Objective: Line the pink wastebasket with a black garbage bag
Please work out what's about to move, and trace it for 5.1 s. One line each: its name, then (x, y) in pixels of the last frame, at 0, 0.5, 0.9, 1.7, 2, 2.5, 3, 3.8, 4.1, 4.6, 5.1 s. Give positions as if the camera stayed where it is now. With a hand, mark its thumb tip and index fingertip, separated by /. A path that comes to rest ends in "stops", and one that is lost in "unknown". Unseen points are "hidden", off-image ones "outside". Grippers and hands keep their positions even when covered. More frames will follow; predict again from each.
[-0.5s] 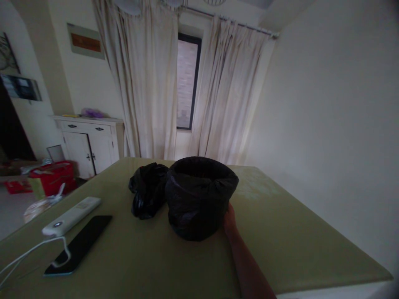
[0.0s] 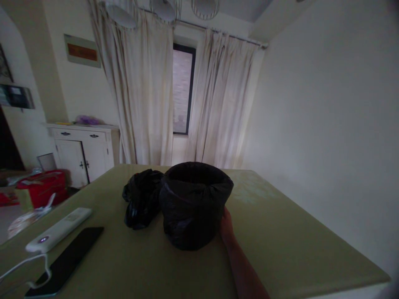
black garbage bag: (195, 204) (195, 204) (197, 197) (198, 187) (199, 185) (191, 174) (195, 172) (196, 182) (192, 176) (192, 172) (193, 170)
right hand: (216, 207)/(214, 205) (218, 206)/(217, 203) (237, 194)/(235, 185) (228, 171)/(221, 171) (217, 161)/(212, 161) (184, 129)/(178, 142) (231, 131)/(224, 135) (177, 176)/(177, 159) (182, 163)/(179, 161) (222, 170)/(221, 171) (238, 153)/(237, 145)

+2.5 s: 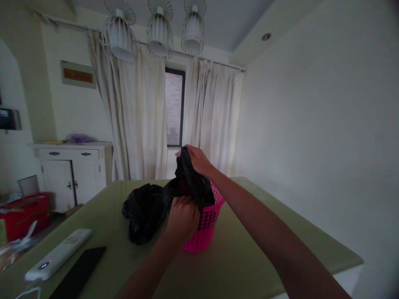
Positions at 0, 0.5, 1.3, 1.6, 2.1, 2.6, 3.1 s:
left hand: (196, 204)/(198, 210) (165, 197)/(162, 193) (184, 175)/(185, 159) (178, 186)/(170, 165) (166, 175)/(170, 171) (164, 166)/(167, 169) (192, 180)/(189, 180)
right hand: (184, 147)/(179, 158) (221, 146)/(215, 149) (178, 187)/(177, 172) (182, 175)/(179, 173) (216, 179)/(215, 179) (228, 163)/(226, 156) (225, 157)/(220, 151)

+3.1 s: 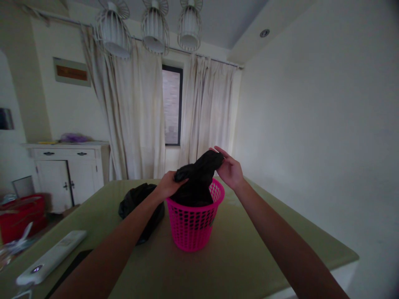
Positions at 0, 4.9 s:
black garbage bag: (195, 180) (246, 214)
black garbage bag: (140, 210) (140, 193)
left hand: (188, 179)/(186, 179) (118, 173)/(128, 175)
right hand: (222, 156)/(217, 149) (218, 170)/(223, 174)

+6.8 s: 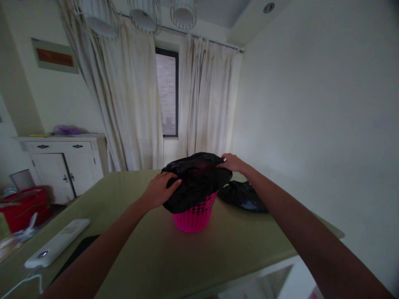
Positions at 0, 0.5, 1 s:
black garbage bag: (195, 179) (188, 182) (187, 184)
left hand: (180, 180)/(179, 180) (205, 186)/(198, 193) (207, 183)/(204, 191)
right hand: (218, 165)/(219, 161) (200, 170)/(205, 164) (206, 177)/(206, 169)

